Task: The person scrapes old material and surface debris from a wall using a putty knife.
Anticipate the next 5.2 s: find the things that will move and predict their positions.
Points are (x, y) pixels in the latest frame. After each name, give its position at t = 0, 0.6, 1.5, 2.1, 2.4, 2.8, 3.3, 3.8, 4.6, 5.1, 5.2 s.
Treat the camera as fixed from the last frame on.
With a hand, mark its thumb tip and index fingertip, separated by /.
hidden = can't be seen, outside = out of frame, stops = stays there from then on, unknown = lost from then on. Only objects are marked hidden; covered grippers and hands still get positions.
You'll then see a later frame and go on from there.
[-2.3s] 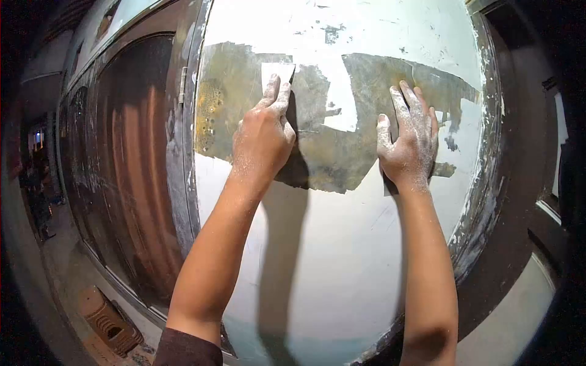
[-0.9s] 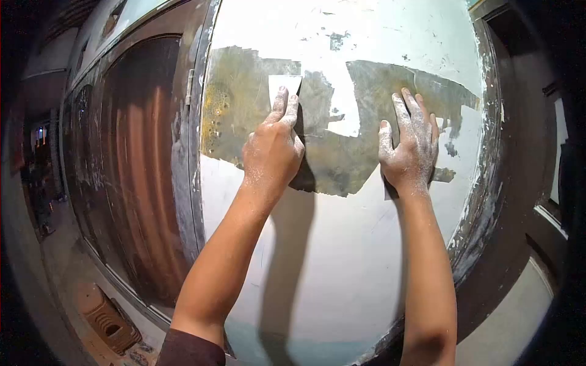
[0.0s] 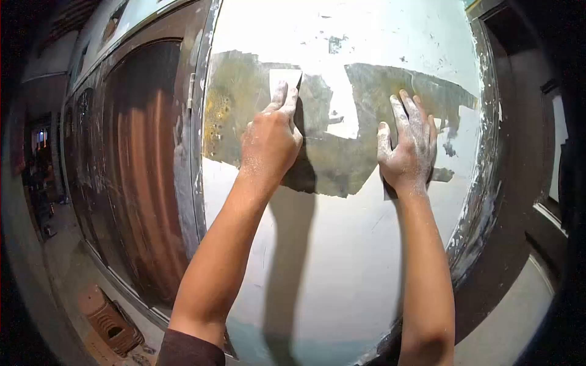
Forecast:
metal putty knife: (284, 86) (285, 83) (289, 93) (291, 85) (290, 83) (290, 87) (292, 82) (295, 86) (296, 86) (295, 93) (296, 92)
left hand: (282, 119)/(292, 92) (283, 118)/(292, 88) (290, 125)/(297, 97) (289, 121)/(299, 90) (285, 117)/(294, 89) (291, 120)/(297, 102) (287, 116)/(294, 93) (290, 121)/(297, 97) (290, 119)/(298, 94) (292, 127)/(299, 101) (292, 128)/(300, 103)

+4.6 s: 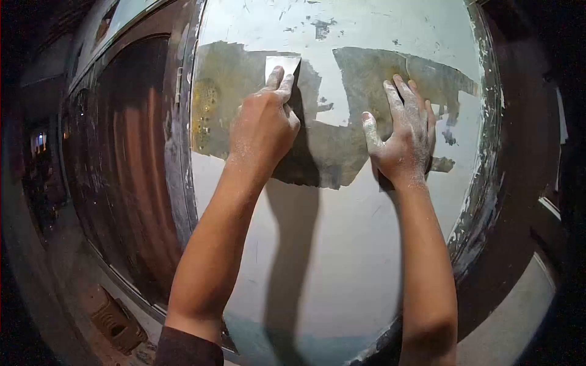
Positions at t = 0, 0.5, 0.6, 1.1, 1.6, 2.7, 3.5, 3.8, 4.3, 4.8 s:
metal putty knife: (281, 73) (281, 80) (281, 79) (284, 73) (284, 72) (289, 72) (292, 78) (294, 77) (296, 74) (297, 73)
left hand: (276, 107)/(285, 82) (278, 116)/(286, 89) (279, 117)/(287, 91) (281, 108)/(291, 84) (283, 105)/(292, 78) (285, 106)/(295, 82) (291, 108)/(300, 82) (294, 109)/(301, 84) stops

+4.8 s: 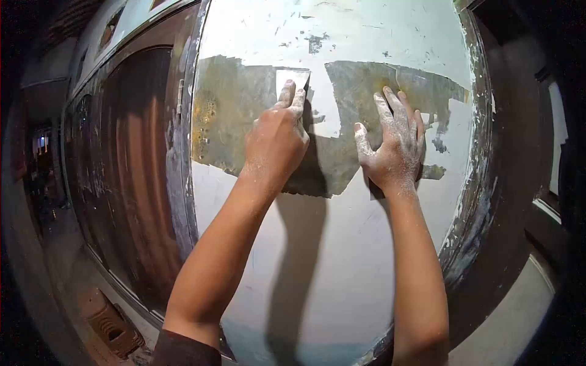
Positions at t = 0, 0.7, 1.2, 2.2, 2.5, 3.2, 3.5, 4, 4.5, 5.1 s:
metal putty knife: (291, 87) (294, 85) (290, 98) (288, 93) (290, 91) (294, 95) (293, 109) (296, 100) (299, 87) (292, 124)
left hand: (290, 120)/(298, 96) (290, 119)/(299, 97) (286, 133)/(297, 107) (281, 125)/(294, 99) (283, 123)/(298, 97) (290, 129)/(302, 103) (289, 146)/(298, 116) (291, 133)/(302, 108) (296, 118)/(303, 94) (286, 164)/(297, 135)

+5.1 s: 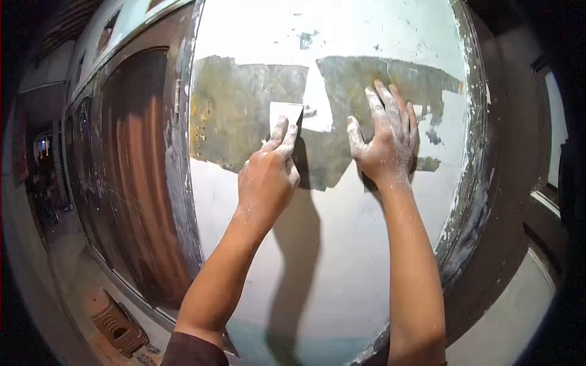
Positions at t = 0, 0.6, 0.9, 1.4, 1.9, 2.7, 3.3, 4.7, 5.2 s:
metal putty knife: (285, 120) (285, 143) (284, 142) (286, 130) (286, 121) (286, 115) (287, 109) (288, 97) (288, 94)
left hand: (280, 159)/(291, 130) (280, 188)/(293, 152) (281, 183)/(292, 151) (284, 172)/(295, 137) (283, 161)/(295, 129) (285, 154)/(295, 122) (284, 150)/(294, 118) (284, 129)/(296, 104) (284, 123)/(296, 98)
right hand: (357, 122)/(371, 92) (357, 121)/(371, 91) (357, 120)/(371, 91) (356, 119)/(371, 91) (357, 120)/(371, 90) (352, 118)/(364, 82) stops

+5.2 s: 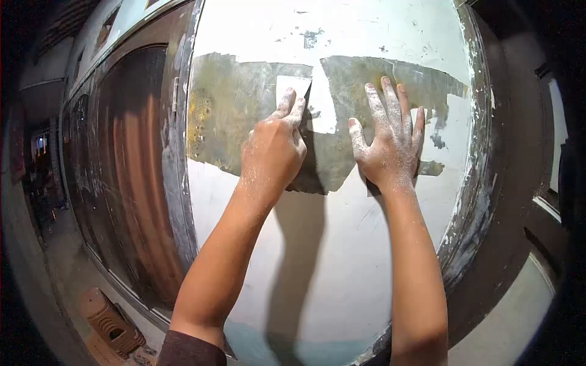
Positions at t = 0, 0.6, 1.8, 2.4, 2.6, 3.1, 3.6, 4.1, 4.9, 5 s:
metal putty knife: (291, 93) (292, 86) (355, 105) (366, 156) (366, 155) (355, 153) (357, 144) (356, 134) (353, 120) (351, 119)
left hand: (287, 124)/(299, 99) (288, 117)/(299, 95) (354, 112)/(340, 88) (264, 150)/(263, 121) (265, 152)/(263, 121) (264, 153)/(263, 123) stops

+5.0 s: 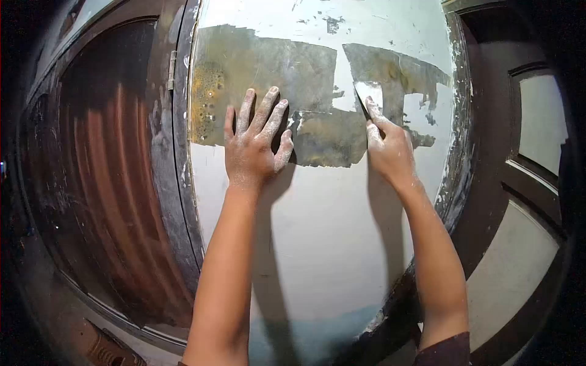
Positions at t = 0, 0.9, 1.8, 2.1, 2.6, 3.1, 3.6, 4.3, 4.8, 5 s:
metal putty knife: (371, 100) (369, 90) (368, 80) (366, 74) (362, 64) (370, 78) (374, 129) (372, 125) (373, 120) (371, 113)
right hand: (370, 122)/(369, 102) (367, 113)/(367, 101) (371, 102)/(370, 90) (367, 95)/(363, 93) (365, 85)/(361, 77) (373, 99)/(369, 82) (378, 155)/(374, 134) (373, 152)/(370, 132) (375, 148)/(372, 127) (374, 142)/(371, 121)

